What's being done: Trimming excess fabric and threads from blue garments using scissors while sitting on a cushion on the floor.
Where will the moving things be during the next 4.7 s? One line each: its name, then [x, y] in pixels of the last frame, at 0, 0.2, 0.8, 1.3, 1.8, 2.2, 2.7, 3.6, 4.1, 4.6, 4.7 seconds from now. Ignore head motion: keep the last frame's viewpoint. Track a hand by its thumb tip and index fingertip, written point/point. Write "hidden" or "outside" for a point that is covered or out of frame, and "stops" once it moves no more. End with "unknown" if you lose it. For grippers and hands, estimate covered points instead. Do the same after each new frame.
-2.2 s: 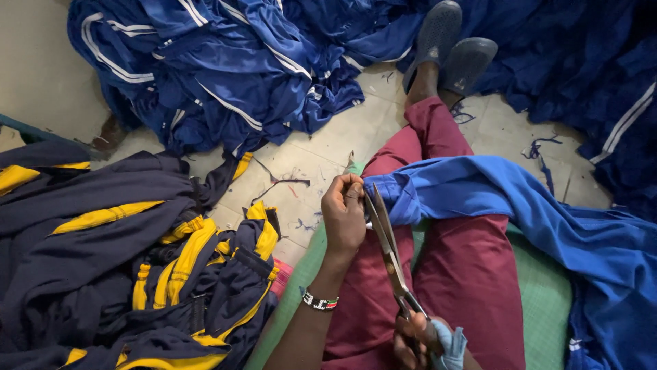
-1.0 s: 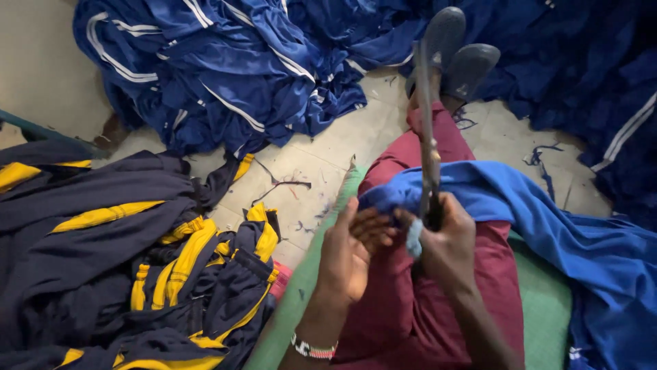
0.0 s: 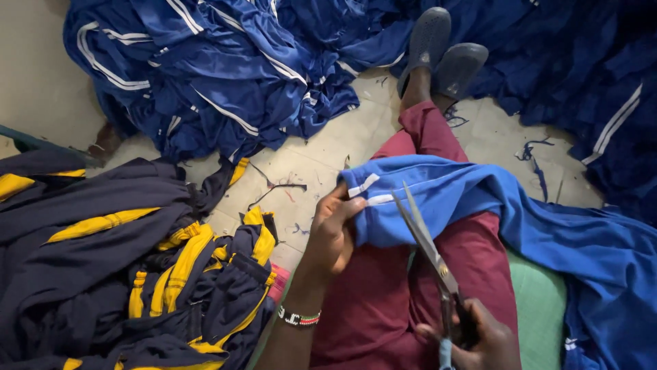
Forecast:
large metal scissors: [441, 269] [444, 288] [434, 274] [435, 289] [431, 281] [432, 285] [434, 283] [434, 292] [431, 288] stops
bright blue garment: [534, 221] [537, 223] [536, 224] [538, 227] stops
left hand: [367, 201]/[373, 170] [380, 211]/[381, 167] [399, 237]/[392, 178] [397, 249]/[374, 179] [404, 260]/[385, 184] [405, 261]/[403, 220] [408, 265]/[389, 198] [400, 254]/[399, 201] [405, 263]/[400, 204] [405, 271]/[392, 203] [403, 265]/[398, 206]
right hand: [421, 333]/[456, 331] [428, 345]/[469, 346] [412, 339]/[455, 336] [418, 361]/[458, 350] [412, 350]/[456, 343] [412, 351]/[451, 340] [421, 347]/[462, 342] [417, 360]/[459, 353] [415, 353]/[453, 351] [414, 348]/[455, 343] [415, 349]/[455, 345]

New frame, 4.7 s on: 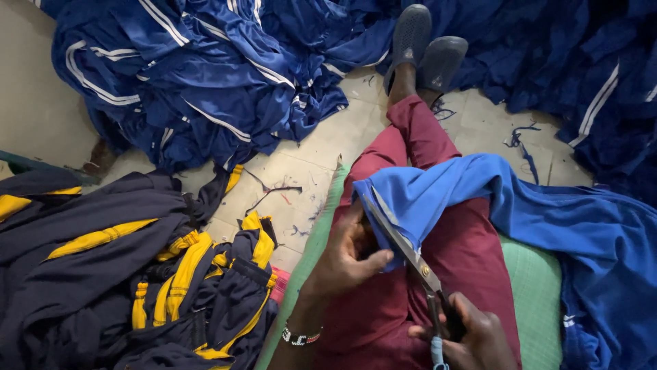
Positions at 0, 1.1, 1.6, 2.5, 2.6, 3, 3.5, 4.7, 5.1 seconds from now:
large metal scissors: [424, 270] [425, 278] [422, 277] [449, 277] [470, 265] [491, 236] [475, 238] [520, 215] [640, 215]
bright blue garment: [526, 210] [527, 211] [525, 212] [523, 211] [520, 210] [520, 210] [520, 210] [476, 221] [509, 257]
left hand: [392, 250]/[384, 194] [388, 246]/[377, 190] [388, 243]/[383, 196] [320, 194]/[305, 174] [324, 195]/[305, 175] [361, 198]/[364, 189] [284, 159]/[235, 137] [342, 182]/[354, 159] [516, 193]/[505, 182]
right hand: [413, 335]/[452, 327] [412, 345]/[451, 333] [409, 343]/[448, 333] [435, 339]/[457, 332] [447, 325]/[469, 324] [467, 293]/[482, 293] [463, 302]/[473, 289] [494, 262]/[516, 262] [570, 276]/[569, 262]

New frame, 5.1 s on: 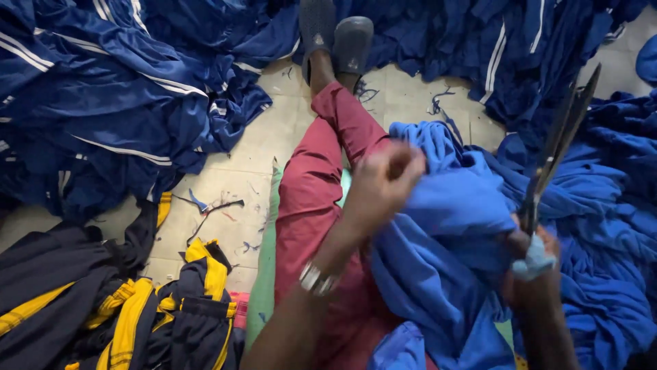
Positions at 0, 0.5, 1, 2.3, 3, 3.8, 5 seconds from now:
large metal scissors: [544, 170] hidden hidden [469, 147] [458, 153] hidden [466, 150]
bright blue garment: [447, 236] [459, 189] [433, 223] [423, 250] [409, 240] [454, 191] [422, 154]
left hand: [437, 180]/[426, 169] [317, 139]/[302, 129] [383, 309]/[396, 278] [373, 176]/[370, 167] [212, 196]/[180, 191] [279, 116]/[287, 138] [314, 209]/[305, 188]
right hand: [501, 238]/[498, 225] [536, 265]/[544, 250] [559, 185]/[571, 159] [444, 191]/[451, 192] [436, 220]/[464, 213] unknown

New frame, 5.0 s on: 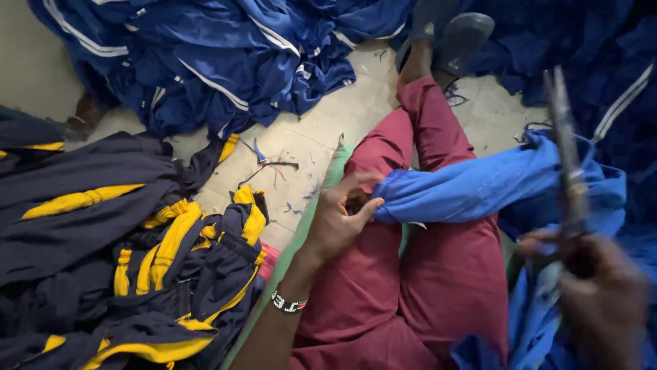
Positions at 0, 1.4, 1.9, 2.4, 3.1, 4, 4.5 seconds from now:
large metal scissors: [575, 195] [410, 264] [423, 263] [425, 264] [422, 266] [374, 165] outside
bright blue garment: [534, 185] [545, 187] [540, 184] [552, 188] [549, 186] [541, 192] [543, 186]
left hand: [385, 201]/[384, 178] [332, 182]/[335, 181] [378, 204]/[391, 193] [370, 195]/[380, 190] [376, 201]/[380, 196] [375, 207]/[369, 181] [422, 141]/[434, 115]
right hand: [523, 254]/[542, 251] [417, 332]/[419, 335] [424, 319]/[423, 339] [426, 316]/[419, 339] [427, 323]/[425, 333] [381, 217]/[402, 200] [521, 229]/[564, 234]

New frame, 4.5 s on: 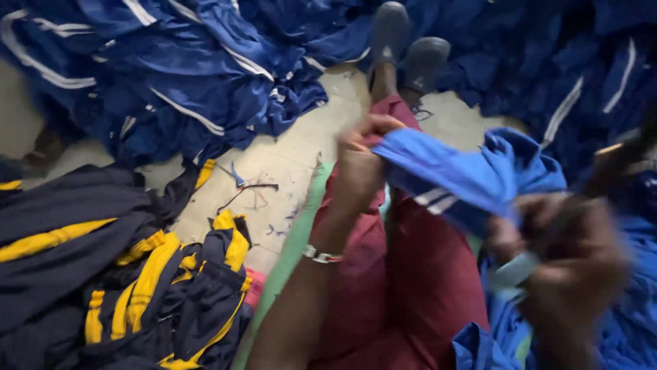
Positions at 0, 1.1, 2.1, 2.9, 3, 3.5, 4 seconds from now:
large metal scissors: [601, 175] [392, 131] [399, 195] [382, 281] [380, 277] [384, 269] [387, 269]
bright blue garment: [503, 185] [472, 164] [468, 156] [470, 154] [469, 154] [476, 152] [480, 150]
left hand: [396, 152]/[404, 129] [363, 199]/[338, 153] [338, 196]/[340, 199] [329, 194]/[331, 199] [329, 194]/[330, 199] [293, 197]/[288, 185] [340, 180]/[340, 175]
right hand: [489, 224]/[525, 224] [398, 179]/[412, 174] [362, 249]/[386, 251] [416, 334]/[409, 345] [415, 330]/[407, 342] [408, 334]/[403, 332] [409, 315]/[401, 332]

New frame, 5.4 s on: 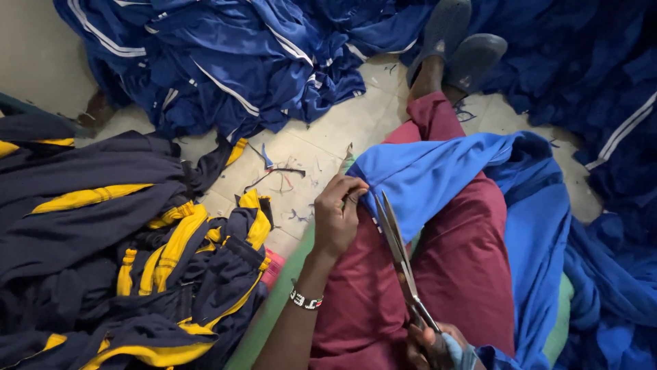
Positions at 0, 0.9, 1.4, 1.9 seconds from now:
large metal scissors: [404, 275] [398, 270] [401, 266] [387, 247]
right hand: [424, 333]/[427, 348] [415, 326]/[420, 333] [420, 317]/[425, 330] [414, 285]/[413, 303]

